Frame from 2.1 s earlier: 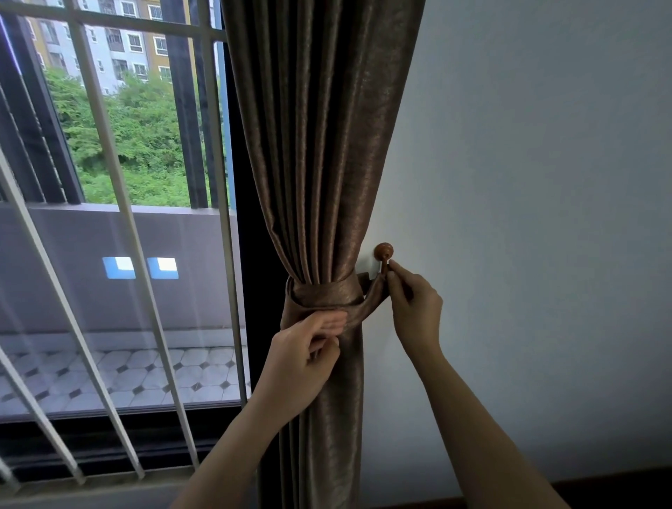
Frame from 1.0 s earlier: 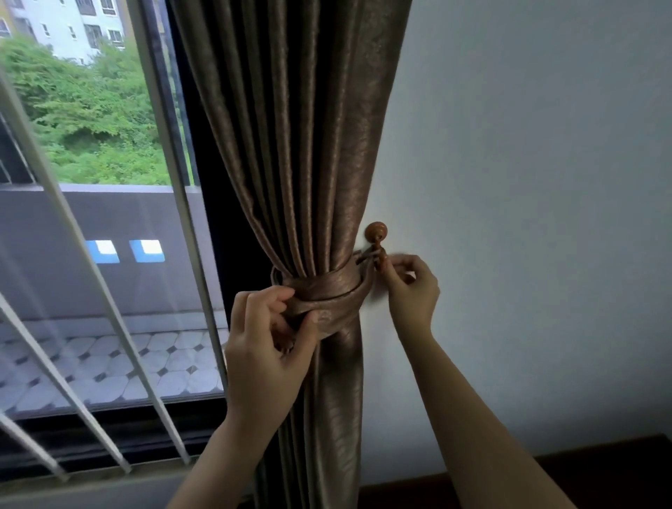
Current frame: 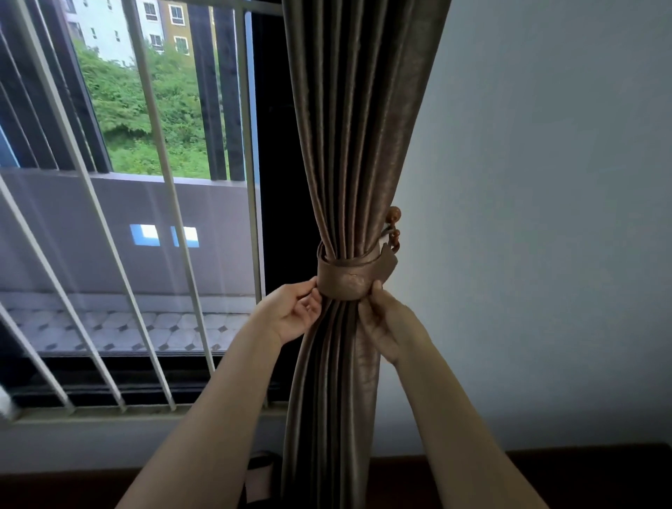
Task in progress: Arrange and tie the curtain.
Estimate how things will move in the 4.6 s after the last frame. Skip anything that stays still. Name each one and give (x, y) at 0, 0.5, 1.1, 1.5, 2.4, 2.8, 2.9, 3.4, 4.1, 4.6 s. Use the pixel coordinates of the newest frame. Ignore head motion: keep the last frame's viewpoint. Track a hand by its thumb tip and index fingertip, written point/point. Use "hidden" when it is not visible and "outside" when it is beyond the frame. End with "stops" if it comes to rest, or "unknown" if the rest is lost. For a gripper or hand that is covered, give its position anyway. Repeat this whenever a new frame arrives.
brown pleated curtain: (352, 210) (351, 221) (360, 221) (371, 230) (349, 212) (349, 212) (349, 212) hidden hidden hidden
left hand: (315, 277)/(318, 277) (320, 323)/(323, 312) (320, 328)/(314, 318) (329, 343)/(318, 351) (285, 303)/(282, 301) (64, 232)/(61, 222) outside outside unknown
right hand: (376, 285)/(364, 288) (343, 306)/(344, 311) (372, 314)/(361, 320) (376, 335)/(371, 320) (342, 312)/(340, 305) (93, 242)/(111, 223) (7, 220)/(43, 196) outside unknown

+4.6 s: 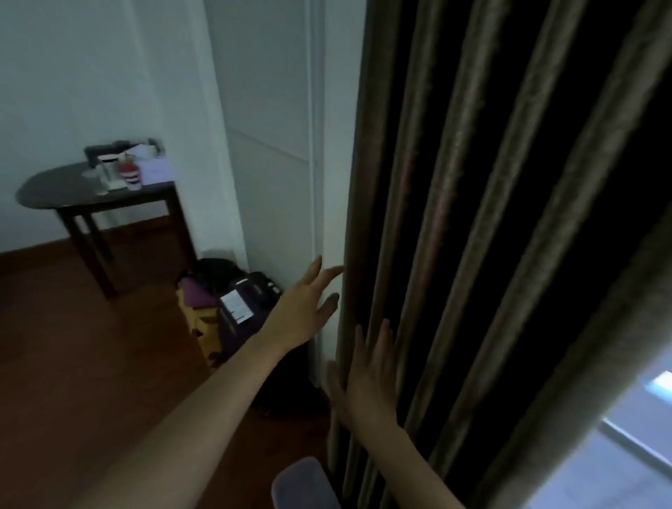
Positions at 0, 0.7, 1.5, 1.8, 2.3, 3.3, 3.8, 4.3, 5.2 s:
brown pleated curtain: (483, 241) (473, 278) (470, 275) (477, 279) (489, 279) (488, 284) (482, 291) (482, 298) (473, 303)
left hand: (342, 296)/(346, 268) (346, 263)/(373, 254) (366, 280)/(349, 282) (368, 280)/(356, 283) (379, 301)/(376, 301) (384, 300)/(372, 301) (392, 308)/(380, 308) (389, 308)/(372, 306) (398, 312)/(386, 311)
right hand: (332, 354)/(365, 321) (337, 347)/(370, 323) (370, 338)/(385, 317) (371, 334)/(391, 303) (352, 360)/(366, 333) (366, 373)/(381, 344) (370, 367)/(380, 342) (395, 371)/(419, 344) (417, 371)/(451, 374)

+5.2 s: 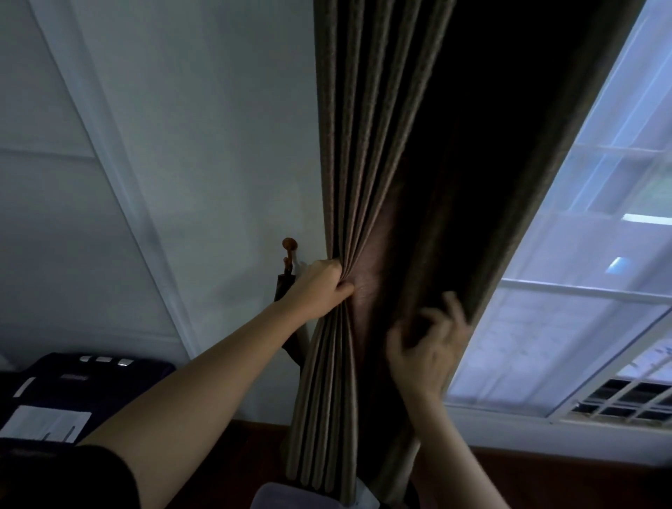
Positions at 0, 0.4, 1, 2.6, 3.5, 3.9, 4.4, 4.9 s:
brown pleated curtain: (399, 241) (378, 232) (342, 244) (342, 224) (258, 209) (216, 203) (248, 214) (343, 213)
brown fabric tieback: (294, 341) (294, 341) (294, 341) (294, 341) (294, 341) (275, 301) (343, 334) (426, 314)
left hand: (349, 283)/(338, 289) (334, 287)/(328, 269) (330, 278)/(330, 279) (339, 268)/(347, 259) (279, 252)/(274, 237) (235, 236)/(234, 220) (271, 253)/(270, 236) (363, 261)/(349, 246)
right hand: (406, 319)/(432, 302) (419, 295)/(430, 258) (341, 353)/(342, 300) (344, 295)/(331, 289) (279, 278)/(259, 283) (273, 302)/(264, 303) (345, 316)/(346, 311) (404, 303)/(398, 304)

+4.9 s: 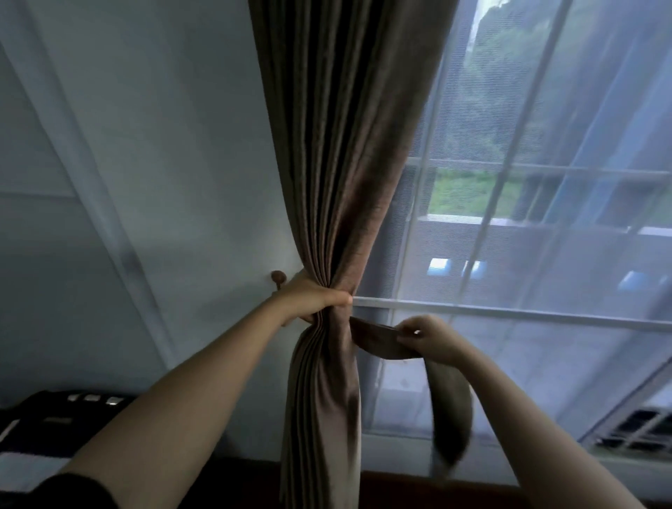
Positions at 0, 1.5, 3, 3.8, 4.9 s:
brown pleated curtain: (331, 247) (359, 255) (365, 269) (355, 272) (352, 271)
brown fabric tieback: (425, 352) (330, 341) (341, 369) (337, 378) (345, 364)
left hand: (352, 299)/(338, 281) (320, 324)/(331, 304) (340, 303)/(336, 305) (335, 329)/(349, 332) (334, 318)/(339, 319)
right hand: (400, 340)/(394, 341) (339, 332)/(352, 322) (342, 353)/(359, 323) (344, 373)/(349, 319) (376, 343)/(391, 348)

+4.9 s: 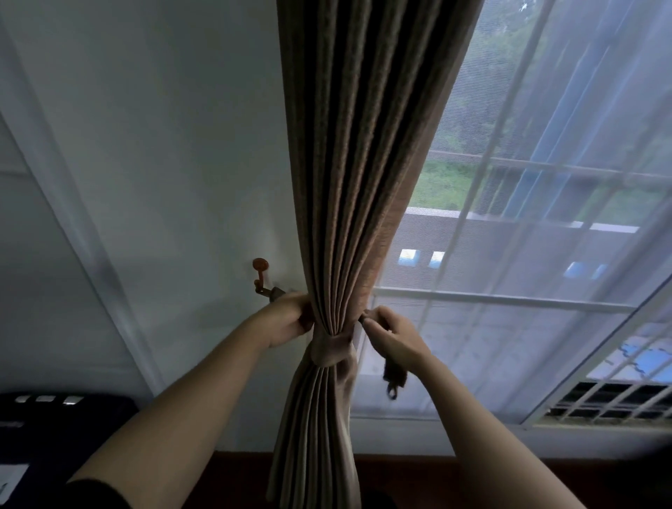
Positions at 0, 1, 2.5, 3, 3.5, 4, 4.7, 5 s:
brown pleated curtain: (338, 257) (339, 257) (343, 259) (343, 250) (331, 249) (328, 248) (322, 250) (322, 250)
brown fabric tieback: (334, 348) (332, 346) (318, 334) (299, 321) (289, 312) (288, 309) (301, 317) (302, 317)
left hand: (320, 304)/(326, 305) (311, 310)/(316, 307) (299, 337)/(304, 335) (268, 308)/(271, 298) (257, 275)/(257, 274) (257, 278)/(253, 278) (264, 299)/(261, 297) (265, 303)/(268, 290)
right hand: (361, 327)/(376, 332) (364, 338)/(378, 338) (330, 309)/(359, 278) (326, 310)/(356, 278) (313, 301)/(345, 276) (308, 294)/(342, 274) (328, 328)/(351, 306) (357, 342)/(352, 325)

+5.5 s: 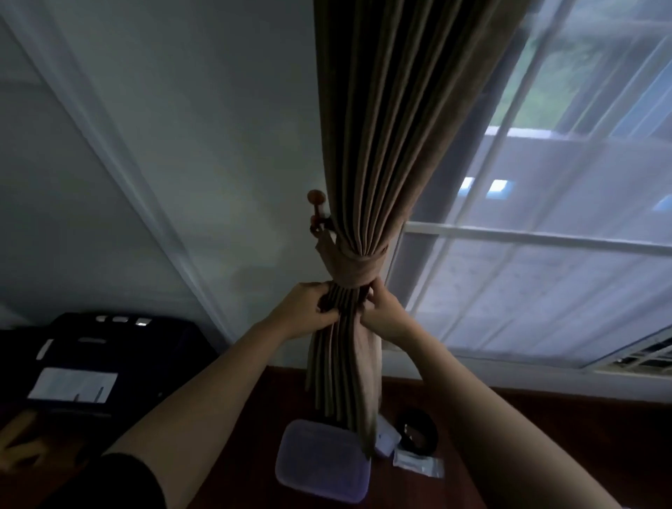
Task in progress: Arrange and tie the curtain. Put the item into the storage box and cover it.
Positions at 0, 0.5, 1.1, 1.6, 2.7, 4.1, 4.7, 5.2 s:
brown pleated curtain: (365, 205) (356, 208) (372, 218) (373, 217) (375, 213) (330, 369) stops
purple plastic storage box with lid: (323, 460) (323, 460) (323, 460) (323, 460) (323, 460) (332, 467) outside outside
left hand: (337, 311)/(338, 301) (334, 310)/(325, 296) (317, 332)/(315, 329) (338, 342)/(331, 333) (324, 331)/(314, 324) (291, 462)/(271, 458) (363, 500)/(350, 479) (400, 491)/(383, 475)
right hand: (355, 310)/(361, 272) (347, 320)/(357, 268) (357, 333)/(366, 296) (353, 356)/(358, 317) (347, 340)/(356, 317) (355, 462)/(368, 454) outside/(437, 495) outside/(471, 503)

